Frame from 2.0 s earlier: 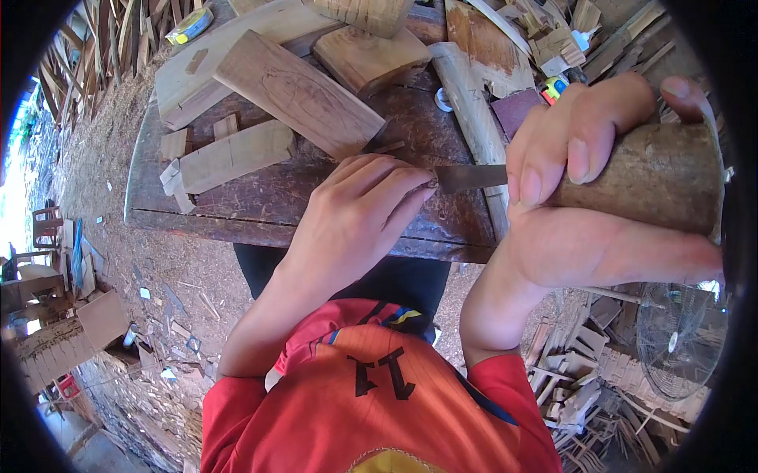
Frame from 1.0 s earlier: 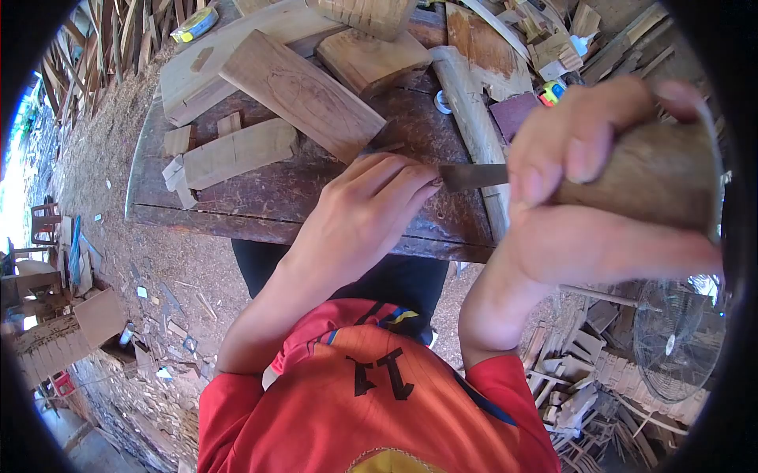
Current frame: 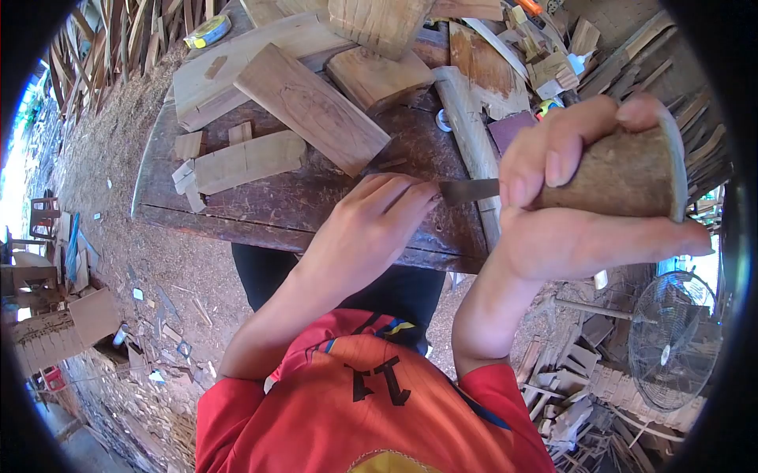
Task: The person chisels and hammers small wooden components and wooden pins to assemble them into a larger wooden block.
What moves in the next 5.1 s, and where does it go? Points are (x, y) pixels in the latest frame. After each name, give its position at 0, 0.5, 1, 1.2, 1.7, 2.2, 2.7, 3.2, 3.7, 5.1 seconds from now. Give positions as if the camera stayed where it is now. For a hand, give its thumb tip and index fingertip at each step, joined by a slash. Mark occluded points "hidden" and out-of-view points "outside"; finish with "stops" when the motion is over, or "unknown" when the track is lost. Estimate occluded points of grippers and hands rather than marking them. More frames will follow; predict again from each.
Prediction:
wood-handled chisel: (557, 180) (540, 174) (557, 179) (568, 200) (531, 196) (485, 212) (483, 209) (480, 225) (458, 252) (453, 345)
small wooden piece with metal pin: (435, 196) (437, 194) (432, 194) (436, 193) (429, 209) (411, 218) (412, 209) (385, 197) (382, 211) (335, 230)
left hand: (426, 210)/(431, 193) (428, 208)/(432, 193) (424, 208)/(426, 192) (416, 208)/(418, 187) (408, 226)/(409, 195) (392, 223)/(398, 188) (389, 207)/(402, 178) (362, 185)/(392, 162) (365, 195)/(395, 172) (308, 238)/(351, 220)
right hand: (695, 300)/(628, 93) (686, 280)/(602, 91) (696, 279)/(633, 98) (696, 275)/(680, 149) (471, 205)/(478, 167) (441, 229)/(444, 209) (441, 213)/(446, 201) (426, 234)/(433, 213) (400, 250)/(412, 224) (400, 312)/(425, 303)

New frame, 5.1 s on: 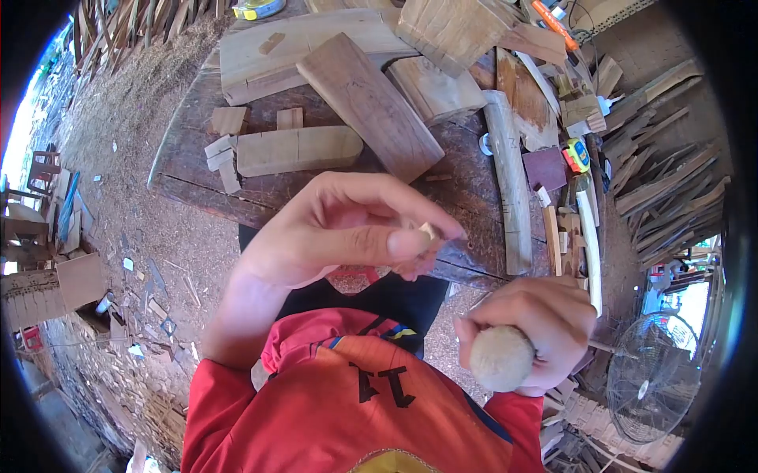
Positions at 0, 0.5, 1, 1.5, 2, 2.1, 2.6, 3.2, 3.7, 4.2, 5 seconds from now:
wood-handled chisel: (502, 355) (533, 304) (539, 295) (607, 279) (581, 217) (579, 214) (578, 209) (597, 208) (594, 206) (583, 197) (541, 161)
small wooden piece with metal pin: (424, 242) (464, 261) (469, 271) (463, 237) (458, 226) (458, 224) (459, 219) (472, 216) (468, 214) (465, 216) (461, 213)
left hand: (405, 248)/(432, 234) (445, 288)/(479, 245) (449, 289)/(466, 253) (447, 242)/(461, 217) (448, 235)/(453, 220) (448, 235)/(453, 220) (448, 232)/(453, 219) (449, 233)/(465, 218) (444, 236)/(463, 218) (448, 232)/(461, 219) (443, 217)/(447, 192)
right hand: (455, 323)/(482, 317) (468, 294)/(489, 274) (478, 283)/(495, 269) (704, 286)/(694, 240) (665, 170)/(626, 217) (660, 163)/(620, 206) (659, 143)/(634, 157) (640, 128)/(635, 138) (652, 128)/(656, 147) (635, 131)/(639, 146) (612, 189)/(596, 171)

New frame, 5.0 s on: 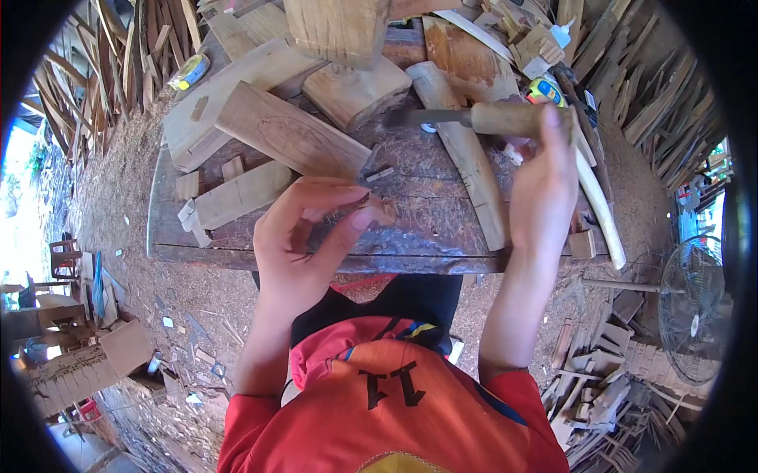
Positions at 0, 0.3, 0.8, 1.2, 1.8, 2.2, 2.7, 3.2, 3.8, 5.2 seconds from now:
wood-handled chisel: (483, 118) (480, 136) stops
small wooden piece with metal pin: (378, 209) (385, 208) (397, 230) (380, 214) (384, 218) (394, 233) (381, 220) (391, 228) (505, 241) (617, 254)
brown wooden assembly with pale end block: (576, 219) (576, 219) (576, 219) (576, 219) (576, 219) (576, 219) (576, 219) (576, 219) (576, 219) (619, 105)
left hand: (361, 219)/(354, 194) (363, 215)/(361, 184) (381, 233)/(392, 205) (372, 226)/(375, 194) (375, 223)/(384, 195) (390, 248)/(391, 212) (378, 250)/(372, 230) (366, 252)/(364, 221) (434, 244)/(446, 217) (612, 93)/(594, 74)
right hand: (567, 119)/(549, 105) (513, 159)/(554, 131) (405, 243)/(414, 232) (413, 225)/(426, 229) (406, 233)/(404, 214) (411, 245)/(418, 231) (415, 233)/(411, 211) (399, 242)/(401, 207) (502, 253)/(517, 229) (605, 258)/(625, 239)

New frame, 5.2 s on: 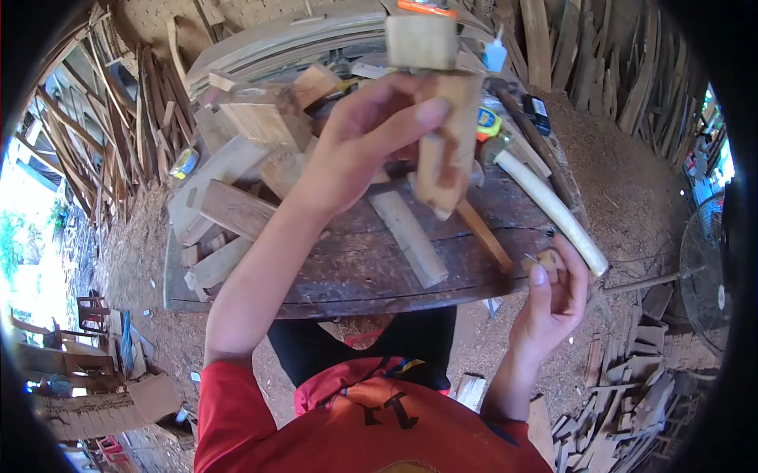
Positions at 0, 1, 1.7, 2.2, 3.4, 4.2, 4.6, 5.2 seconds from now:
small wooden piece with metal pin: (547, 265) (336, 129) (342, 127) (341, 131) (350, 139) (349, 137) (338, 118) (316, 128)
brown wooden assembly with pale end block: (441, 118) (303, 139) (306, 139) (309, 136) (322, 144) (321, 150) (322, 140) (321, 139)
left hand: (428, 111)/(440, 94) (278, 146)/(290, 119) (283, 143)/(296, 119) (294, 146)/(299, 118) (314, 157)/(313, 130) (309, 159)/(314, 127) (310, 155)/(301, 120) (314, 165)/(282, 136)
right hand: (531, 272)/(555, 246) (340, 139)/(340, 103) (347, 136)/(343, 108) (346, 140)/(345, 114) (354, 144)/(352, 128) (354, 145)/(352, 130) (346, 134)/(344, 110) (296, 176)/(315, 125)

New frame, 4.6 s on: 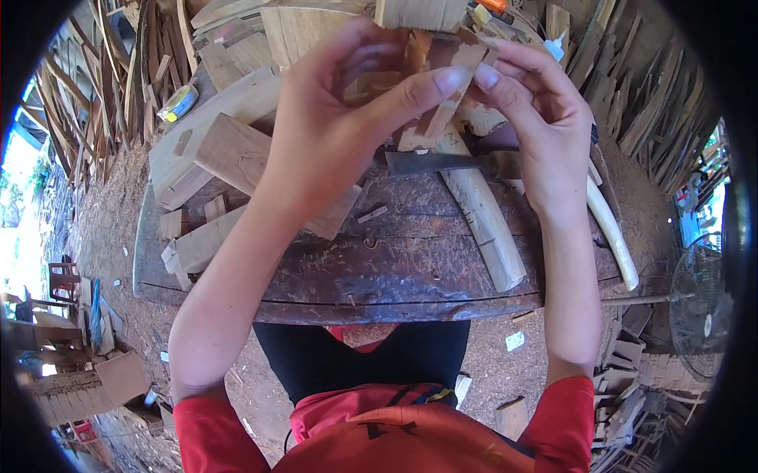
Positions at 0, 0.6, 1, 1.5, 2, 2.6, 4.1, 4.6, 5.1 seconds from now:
small wooden piece with metal pin: (476, 53) (445, 54) (423, 56) (385, 31) (352, 13) (363, 24) (360, 25) (359, 27) (363, 20)
brown wooden assembly with pale end block: (432, 77) (433, 71) (481, 87) (430, 49) (412, 45) stops
left hand: (440, 87)/(424, 37) (425, 106)/(403, 45) (462, 148)/(446, 60) (333, 1)/outside (353, 27)/outside (361, 39)/outside (360, 41)/(364, 5) (363, 43)/(368, 5) (358, 37)/(356, 1)
right hand: (488, 78)/(484, 47) (428, 108)/(451, 50) (462, 70)/(457, 49) (427, 39)/(437, 18) (405, 38)/(428, 21) (406, 40)/(433, 10) (426, 49)/(446, 26) (423, 51)/(442, 28) (419, 50)/(439, 28)

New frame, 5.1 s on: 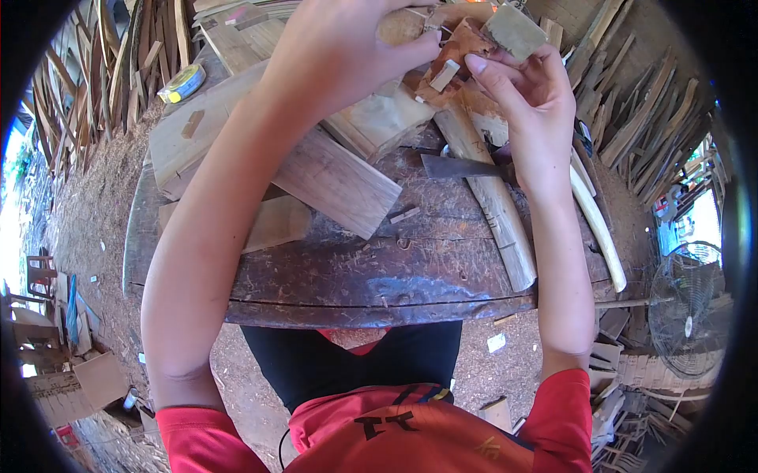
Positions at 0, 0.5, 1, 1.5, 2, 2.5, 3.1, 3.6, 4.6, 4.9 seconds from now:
small wooden piece with metal pin: (434, 22) (428, 29) (430, 29) (433, 29) hidden hidden hidden (426, 91) (473, 73) (465, 62)
brown wooden assembly with pale end block: (468, 58) (465, 58) (465, 59) (499, 57) (501, 68) (499, 80) (508, 78) (516, 81) (513, 90) (507, 84)
left hand: (427, 38)/(429, 3) (430, 40)/(442, 9) (422, 42)/(431, 16) (426, 46)/(441, 8) (408, 86)/(391, 71) (416, 110)/(379, 98) (420, 106)/(373, 98) (431, 105)/(402, 87) (456, 93)/(458, 67) (456, 78)/(458, 51)
right hand: (480, 63)/(496, 46) (479, 63)/(491, 40) (480, 64)/(494, 42) (498, 78)/(524, 41) (511, 81)/(528, 54) (510, 89)/(521, 54) (521, 84)/(526, 52) (531, 88)/(534, 55) (540, 90)/(532, 48) (537, 83)/(531, 47)

